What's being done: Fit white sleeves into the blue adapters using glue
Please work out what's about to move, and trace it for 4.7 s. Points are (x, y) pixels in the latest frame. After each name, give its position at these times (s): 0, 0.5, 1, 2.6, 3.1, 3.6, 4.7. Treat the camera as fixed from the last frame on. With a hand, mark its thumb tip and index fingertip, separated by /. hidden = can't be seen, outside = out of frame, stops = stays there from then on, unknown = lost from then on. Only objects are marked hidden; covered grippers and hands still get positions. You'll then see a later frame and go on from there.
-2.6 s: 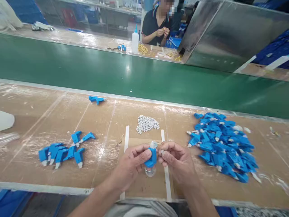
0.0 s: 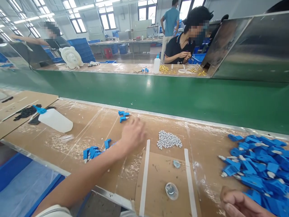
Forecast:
blue adapter with white tip: hidden hidden hidden (163, 164) hidden hidden (172, 183)
small bunch of blue adapters: (124, 113) (124, 110) (125, 107) (120, 109) stops

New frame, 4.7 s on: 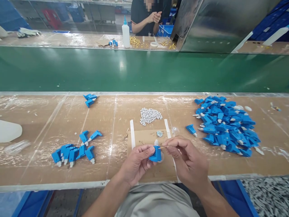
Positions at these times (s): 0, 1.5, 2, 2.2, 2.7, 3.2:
blue adapter with white tip: (156, 154) (134, 146) (130, 149) (135, 147) (148, 142) (153, 144)
small white sleeve: hidden hidden hidden hidden (158, 132) (159, 139)
left hand: (155, 147)/(157, 155) (132, 142)/(135, 147) (130, 138)/(131, 141) unknown
right hand: (171, 146)/(168, 147) (153, 128)/(150, 130) (146, 127)/(145, 130) (143, 129)/(140, 127) (161, 130)/(158, 133) (162, 139)/(159, 142)

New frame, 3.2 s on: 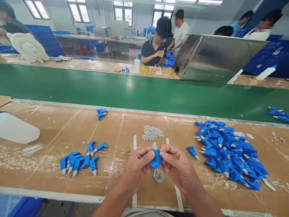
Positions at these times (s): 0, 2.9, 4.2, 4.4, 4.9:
blue adapter with white tip: hidden hidden (147, 145) (148, 152) (149, 155)
left hand: (155, 152)/(160, 156) (147, 98)/(145, 93) (146, 145)/(148, 146) (146, 150)/(149, 151) (148, 153)/(152, 149)
right hand: (163, 153)/(161, 157) (203, 119)/(202, 118) (163, 169)/(162, 170) (161, 169)/(161, 174) (166, 179)/(158, 183)

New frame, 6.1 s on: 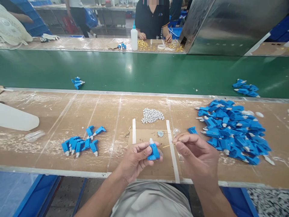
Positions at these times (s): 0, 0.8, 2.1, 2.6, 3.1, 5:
blue adapter with white tip: (154, 151) (155, 155) (139, 134) (140, 134) (141, 135) hidden
left hand: (153, 147)/(159, 145) (155, 150)/(161, 143) (140, 133)/(142, 129) unknown
right hand: (178, 143)/(179, 143) (169, 147)/(169, 148) (163, 119)/(161, 121) (159, 115)/(158, 116) (169, 135)/(165, 132) unknown

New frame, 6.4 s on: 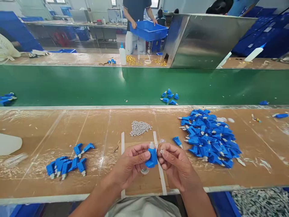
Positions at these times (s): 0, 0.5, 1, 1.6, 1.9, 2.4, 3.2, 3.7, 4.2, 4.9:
blue adapter with white tip: (151, 157) (144, 155) (144, 164) (146, 171) (141, 166) (113, 122) (94, 92) stops
handful of blue adapters: (169, 97) (169, 97) (169, 97) (169, 97) (169, 97) (169, 97) (144, 95) (162, 97) (209, 118) hidden
blue adapter with white tip: (177, 142) (177, 142) (177, 142) (177, 142) (177, 142) (177, 142) (177, 142) (177, 142) (177, 142) (183, 131)
small white sleeve: (161, 151) (156, 152) (155, 158) (157, 166) hidden hidden hidden hidden hidden hidden
left hand: (153, 154)/(156, 149) (149, 149)/(152, 155) (150, 155)/(150, 162) (157, 161)/(155, 166) (149, 155)/(147, 159) (114, 91)/(111, 90) (141, 102)/(146, 95) (160, 106)/(162, 100) (197, 127)/(201, 116) (182, 136)/(185, 129)
right hand: (163, 153)/(161, 154) (159, 152)/(156, 154) (160, 158)/(154, 159) (157, 167)/(164, 167) (156, 163)/(159, 158) (176, 119)/(179, 127) (143, 102)/(144, 95) (164, 109)/(160, 98) (219, 132)/(215, 118) (201, 153)/(208, 154)

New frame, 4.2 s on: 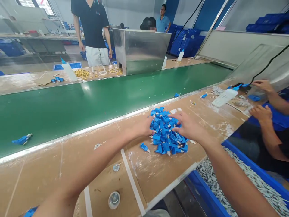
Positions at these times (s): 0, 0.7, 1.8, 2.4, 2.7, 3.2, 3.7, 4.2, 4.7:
blue adapter with white tip: hidden hidden (162, 165) outside (88, 213) (88, 204) (103, 210) (106, 212) (104, 213)
blue adapter with white tip: (144, 147) (148, 140) hidden hidden hidden hidden hidden hidden hidden
thin wooden glue stick: hidden hidden hidden hidden hidden hidden (117, 196) (108, 199) (106, 207)
left hand: (156, 132)/(157, 120) (148, 145)/(148, 137) (151, 200)/(149, 173) outside/(92, 216) (89, 208)/(94, 208) (87, 203)/(91, 200) (100, 205)/(109, 204) (103, 205)/(112, 207) (104, 206)/(112, 210)
right hand: (172, 130)/(166, 119) (166, 154)/(171, 153) (170, 170)/(165, 159) (127, 185)/(130, 180) (118, 199)/(118, 191) (116, 201)/(110, 206) (121, 187)/(121, 189) (113, 191)/(111, 193) (113, 203)/(104, 210)

